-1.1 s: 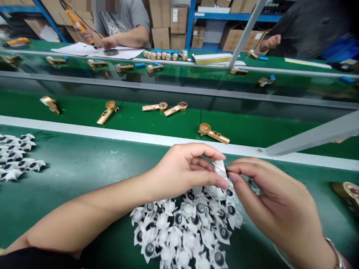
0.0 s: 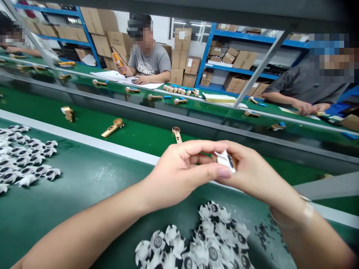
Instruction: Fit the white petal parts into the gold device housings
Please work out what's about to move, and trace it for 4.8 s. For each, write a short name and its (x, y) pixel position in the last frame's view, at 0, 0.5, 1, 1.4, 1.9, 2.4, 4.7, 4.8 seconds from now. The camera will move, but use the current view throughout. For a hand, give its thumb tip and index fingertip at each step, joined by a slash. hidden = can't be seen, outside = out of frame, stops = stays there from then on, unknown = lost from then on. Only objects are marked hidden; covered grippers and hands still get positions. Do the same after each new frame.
gold device housing: (233, 161) (255, 198) (242, 203) (241, 172) (165, 149) stops
gold device housing: (177, 134) (177, 134) (177, 134) (177, 134) (177, 134) (177, 134) hidden (223, 195)
white petal part: (225, 161) (237, 194) (229, 196) hidden hidden hidden hidden hidden
white petal part: hidden hidden hidden hidden (189, 224) (194, 203) (207, 172) (209, 173)
left hand: (233, 172)/(230, 152) (248, 216)/(244, 187) (248, 215)/(239, 196) (172, 231)/(184, 228) (181, 223)/(193, 221) (200, 216)/(198, 208) (218, 190)/(213, 164) (220, 196)/(216, 168)
right hand: (208, 170)/(208, 154) (226, 211)/(229, 178) (219, 206)/(220, 179) (229, 160)/(242, 168) outside/(288, 266) (278, 256)/(275, 258) unknown

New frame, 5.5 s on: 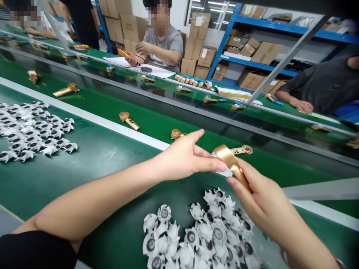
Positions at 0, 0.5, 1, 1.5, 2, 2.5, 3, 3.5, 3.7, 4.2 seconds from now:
gold device housing: (230, 162) (211, 141) (169, 123) stops
gold device housing: (242, 150) (242, 150) (242, 150) (242, 150) (242, 150) (242, 150) (197, 133) (240, 175) (255, 192) (248, 198)
white petal part: hidden hidden (196, 187) (197, 184) (236, 177) (230, 176) (217, 154) (218, 155) (235, 176) (235, 189)
left hand: (229, 168)/(204, 133) (205, 222)/(205, 203) (196, 194)/(198, 187) (203, 190)/(200, 184) (246, 193)/(232, 172) (244, 193)/(231, 170) (223, 155)/(212, 144) (229, 162)/(219, 149) (246, 192)/(235, 169) (244, 212)/(245, 185)
right hand: (227, 177)/(223, 159) (215, 142)/(221, 146) (281, 242)/(276, 239) (265, 226)/(262, 233) (247, 176)/(245, 184) (246, 186)/(236, 185) (200, 133)/(203, 127) (226, 188)/(234, 161) (234, 205)/(243, 165) (220, 213)/(231, 172)

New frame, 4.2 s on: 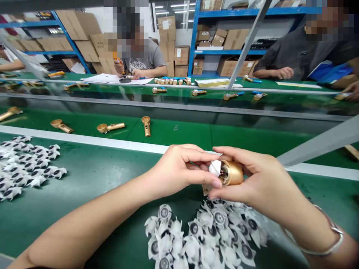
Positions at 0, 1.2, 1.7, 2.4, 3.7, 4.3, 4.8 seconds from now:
gold device housing: (229, 173) (151, 136) stops
gold device housing: (352, 152) (352, 152) (352, 152) hidden (247, 137) (245, 136) (234, 138)
white petal part: hidden (202, 175) (198, 171) (275, 164) (236, 144) (231, 138) (220, 138)
left hand: (225, 187)/(224, 162) (205, 181)/(206, 175) (207, 175)/(206, 171) (298, 187)/(286, 154) (254, 157)/(239, 138) (246, 149)/(230, 135) (239, 148)/(227, 137)
right hand: (208, 195)/(213, 154) (263, 177)/(259, 176) (297, 219)/(279, 218) (287, 167)/(283, 173) (239, 132)/(240, 128) (239, 151)/(238, 144) (240, 155)/(235, 148)

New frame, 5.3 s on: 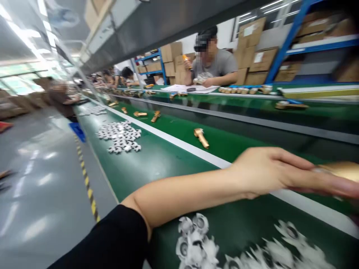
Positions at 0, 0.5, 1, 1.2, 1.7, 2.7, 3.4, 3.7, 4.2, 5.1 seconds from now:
gold device housing: outside outside (232, 148) stops
gold device housing: outside outside outside outside outside outside outside outside (353, 211) (231, 148)
white petal part: (286, 227) (286, 227) (286, 219) (289, 219) (340, 223) (313, 180) (341, 185) (342, 193) (323, 199) hidden
white petal part: hidden (310, 251) (310, 251) (310, 251) (310, 251) (310, 251) (310, 251) (310, 251) (310, 251) (297, 241)
left hand: (350, 186)/(326, 176) (287, 243)/(320, 236) (291, 236)/(304, 227) (292, 236)/(302, 224) outside (342, 207)/(319, 184) outside (339, 208)/(347, 203) unknown

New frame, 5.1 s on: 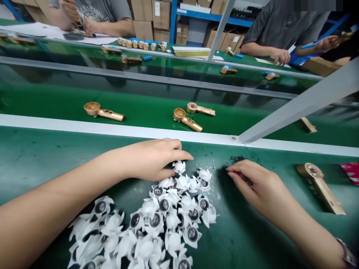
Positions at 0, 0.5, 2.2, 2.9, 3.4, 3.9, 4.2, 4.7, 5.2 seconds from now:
gold device housing: (200, 109) (200, 109) (162, 100) (193, 117) (189, 123) (196, 123) stops
white petal part: (179, 167) (185, 147) (171, 107) (177, 119) (178, 123) hidden hidden hidden hidden
white petal part: hidden hidden hidden hidden hidden hidden (175, 182) (174, 153) (201, 163)
left hand: (174, 170)/(190, 161) (189, 161)/(189, 148) (180, 114)/(177, 104) (186, 131)/(176, 115) (185, 131)/(182, 121) (178, 189)/(177, 158) (171, 180)/(173, 181) (178, 151)/(176, 149) (209, 180)/(207, 157)
right hand: (234, 173)/(229, 174) (225, 166)/(224, 175) (175, 114)/(178, 112) (189, 132)/(203, 144) (192, 138)/(202, 147) (198, 128)/(204, 129) (231, 153)/(228, 151) (217, 167)/(217, 172) (209, 160)/(205, 165)

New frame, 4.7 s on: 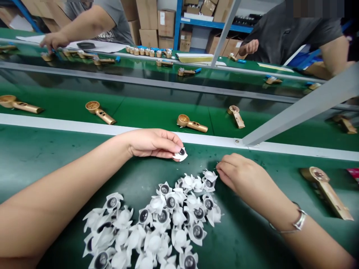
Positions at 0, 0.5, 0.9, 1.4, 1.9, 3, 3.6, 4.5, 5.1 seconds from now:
gold device housing: (236, 116) (236, 116) (236, 116) (236, 116) (236, 116) (207, 123) (203, 125) (209, 126) (205, 134)
white petal part: (180, 154) (206, 163) (210, 166) (208, 168) (193, 128) (184, 121) (182, 126) hidden hidden
left hand: (184, 152)/(181, 150) (213, 178)/(211, 157) (221, 188)/(218, 159) (223, 186)/(213, 161) (200, 129)/(198, 123) (199, 134)/(185, 116) (197, 138)/(188, 121) (197, 192)/(195, 161) (178, 160)/(176, 154)
right hand: (221, 169)/(220, 174) (213, 160)/(210, 165) (221, 168)/(219, 173) (219, 172)/(216, 173) (210, 120)/(213, 118) (192, 137)/(198, 145) (194, 138)/(195, 141) (206, 131)/(213, 127) (194, 163)/(191, 170)

